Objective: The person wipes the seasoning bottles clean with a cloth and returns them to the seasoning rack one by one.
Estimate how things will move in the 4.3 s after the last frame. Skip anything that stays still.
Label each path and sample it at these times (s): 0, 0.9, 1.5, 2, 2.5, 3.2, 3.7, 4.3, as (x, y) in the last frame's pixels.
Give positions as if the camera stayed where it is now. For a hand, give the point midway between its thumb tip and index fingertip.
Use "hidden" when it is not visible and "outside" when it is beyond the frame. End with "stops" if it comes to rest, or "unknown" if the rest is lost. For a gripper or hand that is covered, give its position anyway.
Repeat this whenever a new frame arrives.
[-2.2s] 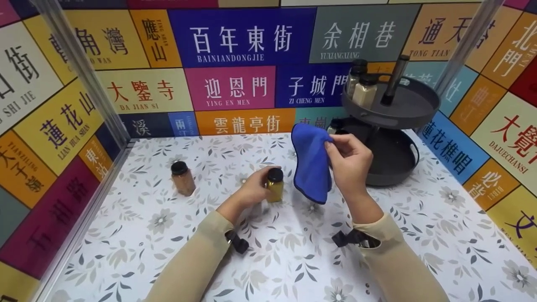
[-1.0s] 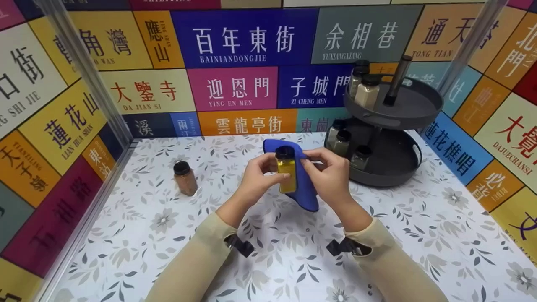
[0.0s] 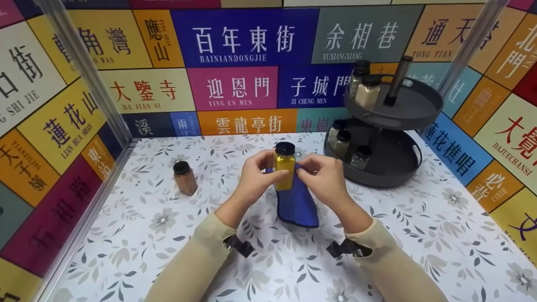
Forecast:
blue cloth: (297, 200) (295, 205) (304, 180) (296, 203) (298, 197) (295, 209) (300, 197) (299, 200)

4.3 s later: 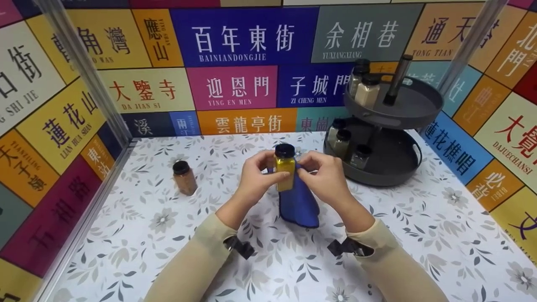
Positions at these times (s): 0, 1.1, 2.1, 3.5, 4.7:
blue cloth: (299, 200) (296, 199) (300, 187) (294, 205) (294, 205)

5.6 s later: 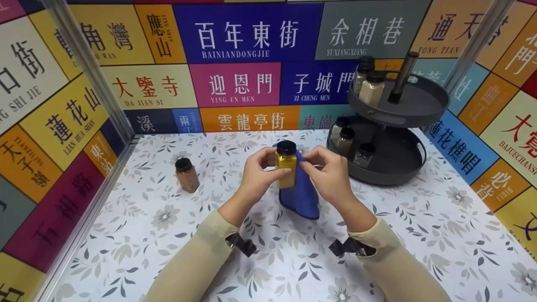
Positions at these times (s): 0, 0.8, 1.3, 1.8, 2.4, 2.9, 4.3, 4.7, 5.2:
yellow seasoning bottle with black cap: (286, 164) (283, 164) (276, 181) (273, 182) (282, 173) (288, 165) (289, 164) (286, 162) (291, 166)
blue cloth: (301, 190) (300, 174) (313, 166) (311, 167) (310, 169) (306, 177) (304, 197) (298, 202) (307, 177)
left hand: (293, 156) (290, 157) (280, 175) (279, 177) (286, 171) (294, 159) (294, 157) (293, 156) (298, 159)
right hand: (305, 158) (316, 148) (335, 137) (332, 138) (327, 141) (310, 151) (307, 160) (304, 164) (314, 150)

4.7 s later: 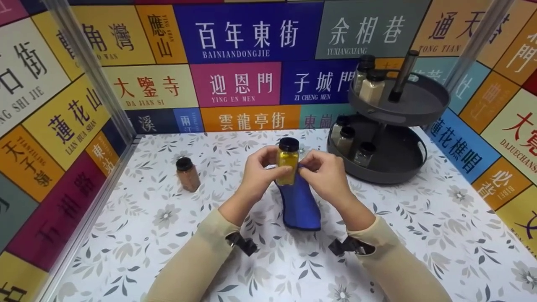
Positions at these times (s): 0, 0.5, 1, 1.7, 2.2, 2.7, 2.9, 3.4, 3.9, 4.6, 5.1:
blue cloth: (299, 200) (307, 176) (301, 204) (308, 180) (301, 204) (307, 174) (303, 190) (299, 201) (306, 175) (297, 202) (304, 185)
right hand: (305, 163) (314, 149) (307, 167) (312, 150) (306, 167) (310, 151) (307, 158) (305, 165) (310, 152) (304, 165) (308, 156)

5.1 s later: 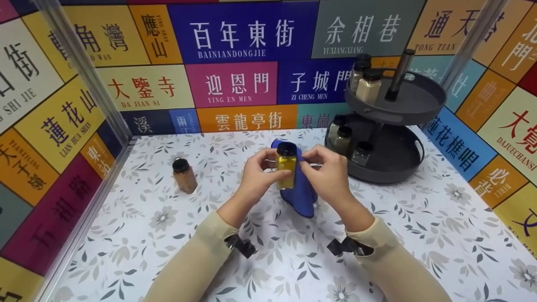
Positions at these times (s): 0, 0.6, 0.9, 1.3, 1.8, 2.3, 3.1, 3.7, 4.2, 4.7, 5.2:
yellow seasoning bottle with black cap: (286, 165) (285, 163) (288, 167) (284, 163) (287, 164) (284, 163) (286, 164) (288, 168) (277, 182) (277, 182) (281, 175)
blue cloth: (301, 185) (299, 200) (305, 175) (299, 203) (303, 180) (299, 205) (302, 199) (304, 170) (320, 160) (312, 165) (310, 167)
left hand: (292, 158) (291, 157) (294, 159) (290, 156) (293, 158) (290, 157) (291, 158) (293, 161) (282, 178) (282, 177) (287, 172)
right hand: (305, 156) (304, 162) (309, 152) (303, 168) (307, 153) (304, 170) (306, 165) (311, 150) (337, 133) (330, 137) (326, 139)

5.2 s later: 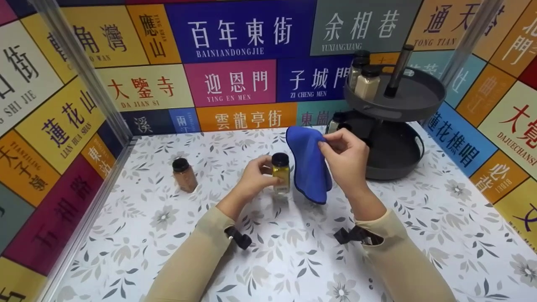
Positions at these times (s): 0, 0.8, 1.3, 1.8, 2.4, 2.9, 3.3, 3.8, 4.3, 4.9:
yellow seasoning bottle with black cap: (281, 173) (282, 162) (286, 164) (281, 159) (288, 164) (283, 159) (288, 165) (284, 161) (287, 164) (283, 160)
blue cloth: (309, 164) (300, 196) (301, 174) (292, 199) (304, 170) (297, 200) (304, 173) (300, 197) (304, 185) (296, 205)
left hand: (286, 170) (290, 155) (294, 157) (289, 152) (295, 156) (290, 152) (295, 157) (290, 153) (294, 157) (290, 153)
right hand: (324, 136) (302, 162) (308, 148) (300, 165) (310, 147) (303, 166) (309, 148) (302, 163) (307, 152) (303, 170)

